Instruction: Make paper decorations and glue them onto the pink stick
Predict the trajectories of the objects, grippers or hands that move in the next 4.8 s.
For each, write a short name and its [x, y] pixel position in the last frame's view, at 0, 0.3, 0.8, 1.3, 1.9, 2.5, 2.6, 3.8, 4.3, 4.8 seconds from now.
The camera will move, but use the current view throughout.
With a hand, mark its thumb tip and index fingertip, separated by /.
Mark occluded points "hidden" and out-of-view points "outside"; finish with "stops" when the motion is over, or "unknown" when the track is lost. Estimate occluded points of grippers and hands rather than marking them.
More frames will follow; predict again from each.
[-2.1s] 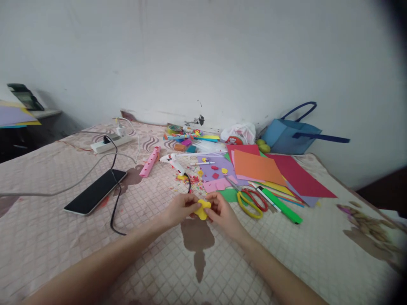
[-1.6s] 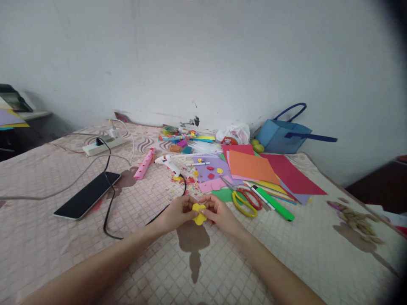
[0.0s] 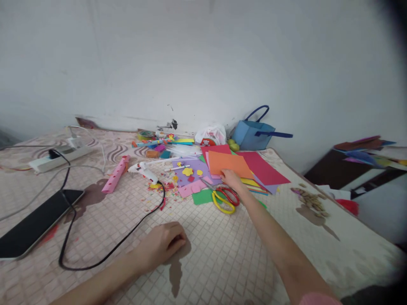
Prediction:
red paper sheet: [216, 149] [216, 149] [216, 149] [222, 140] [229, 129] [230, 165] [227, 169] [202, 234] [205, 238] [203, 237]
orange paper sheet: [229, 164] [237, 167] [226, 167] [229, 168] stops
pink paper sheet: [208, 161] [208, 161] [208, 161] [208, 161] [209, 138] [206, 145] stops
pink decorated stick: [116, 175] [116, 175] [116, 175] [116, 175] [116, 175] [116, 175] [116, 175] hidden [105, 173] [105, 173]
left hand: [184, 240]/[184, 247] [183, 240]/[183, 246] [182, 242]/[184, 246] [183, 243]/[184, 247] [179, 248]/[184, 247] [173, 228]/[177, 231] [166, 220]/[169, 223] unknown
right hand: [219, 175]/[219, 171] [227, 172]/[228, 168] [219, 160]/[219, 156] unknown

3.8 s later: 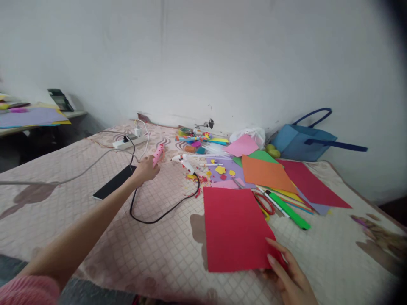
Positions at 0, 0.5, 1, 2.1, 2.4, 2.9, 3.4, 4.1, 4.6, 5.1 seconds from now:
red paper sheet: [235, 227] [239, 230] [236, 228] [232, 220] stops
right hand: [269, 261]/[269, 240] [279, 281]/[270, 248] [278, 272]/[270, 263] [261, 253]/[264, 242] [261, 253]/[265, 239] [261, 252]/[266, 239] [262, 254]/[267, 237] [263, 254]/[268, 239] [261, 254]/[264, 242] [261, 262]/[263, 252]

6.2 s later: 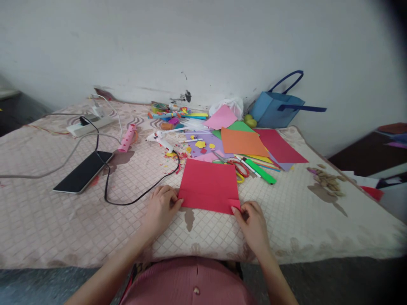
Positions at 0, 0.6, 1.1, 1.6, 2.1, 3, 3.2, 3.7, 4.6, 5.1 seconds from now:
left hand: [181, 200]/[176, 205] [180, 200]/[176, 205] [181, 198]/[175, 204] [180, 200]/[177, 201] [180, 202]/[180, 200] [180, 199]/[176, 205] [180, 199]/[176, 204] [180, 199]/[176, 205] [177, 200]/[179, 190] [186, 209]/[209, 202]
right hand: [235, 208]/[241, 217] [235, 208]/[241, 217] [235, 208]/[241, 217] [235, 210]/[239, 213] [237, 213]/[237, 212] [234, 210]/[240, 218] [234, 209]/[240, 218] [234, 210]/[240, 218] [236, 209]/[239, 205] [237, 210]/[238, 203]

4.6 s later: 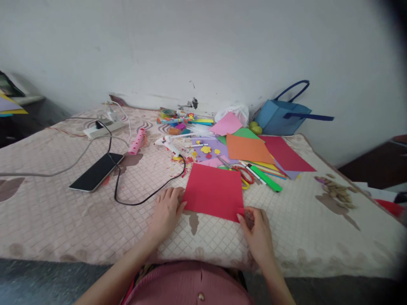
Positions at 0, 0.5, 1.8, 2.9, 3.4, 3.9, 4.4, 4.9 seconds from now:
left hand: [183, 203]/[185, 193] [191, 212]/[214, 207] [212, 243]/[216, 214] [215, 249]/[217, 218] [214, 248]/[218, 217] [212, 244]/[216, 216] stops
right hand: [241, 215]/[244, 211] [241, 216]/[243, 209] [240, 216]/[242, 209] [243, 217]/[245, 209] [227, 234]/[222, 220] [208, 240]/[206, 216] [208, 241]/[205, 215] [206, 244]/[212, 214]

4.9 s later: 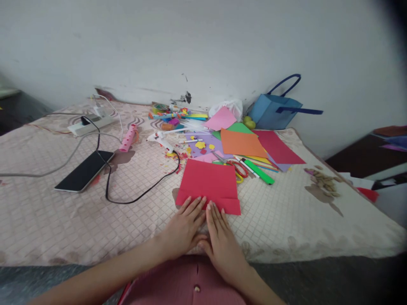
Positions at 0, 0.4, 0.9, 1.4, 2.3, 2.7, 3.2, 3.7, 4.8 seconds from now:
left hand: [208, 238]/[212, 209] [203, 240]/[207, 208] [187, 234]/[193, 204] [193, 233]/[199, 204] [176, 203]/[182, 188] [180, 198]/[181, 185] [180, 179]/[181, 180] [185, 198]/[178, 198] [197, 218]/[204, 207]
right hand: [202, 238]/[207, 209] [208, 238]/[209, 211] [227, 235]/[228, 211] [232, 227]/[230, 206] [247, 209]/[243, 203] [230, 193]/[234, 193] [238, 189]/[237, 187] [252, 187]/[234, 195] [230, 200]/[234, 206]

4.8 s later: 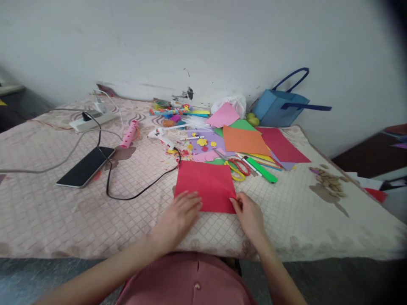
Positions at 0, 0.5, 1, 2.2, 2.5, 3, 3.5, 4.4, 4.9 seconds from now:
green utility knife: [261, 169] [261, 169] [261, 169] [261, 169] [262, 166] [276, 168] [283, 185] [276, 209] [280, 222]
left hand: [198, 216]/[205, 205] [213, 245]/[221, 215] [184, 228]/[194, 202] [187, 213]/[199, 192] [193, 212]/[205, 193] [193, 206]/[202, 191] [197, 201]/[206, 187] [222, 200]/[224, 190] [222, 198]/[227, 193]
right hand: [232, 199]/[235, 204] [230, 211]/[229, 194] [225, 229]/[226, 205] [256, 171]/[257, 162] [260, 175]/[259, 165] [272, 174]/[268, 173] [280, 186]/[274, 192] [273, 218]/[265, 209] [280, 231]/[267, 218]

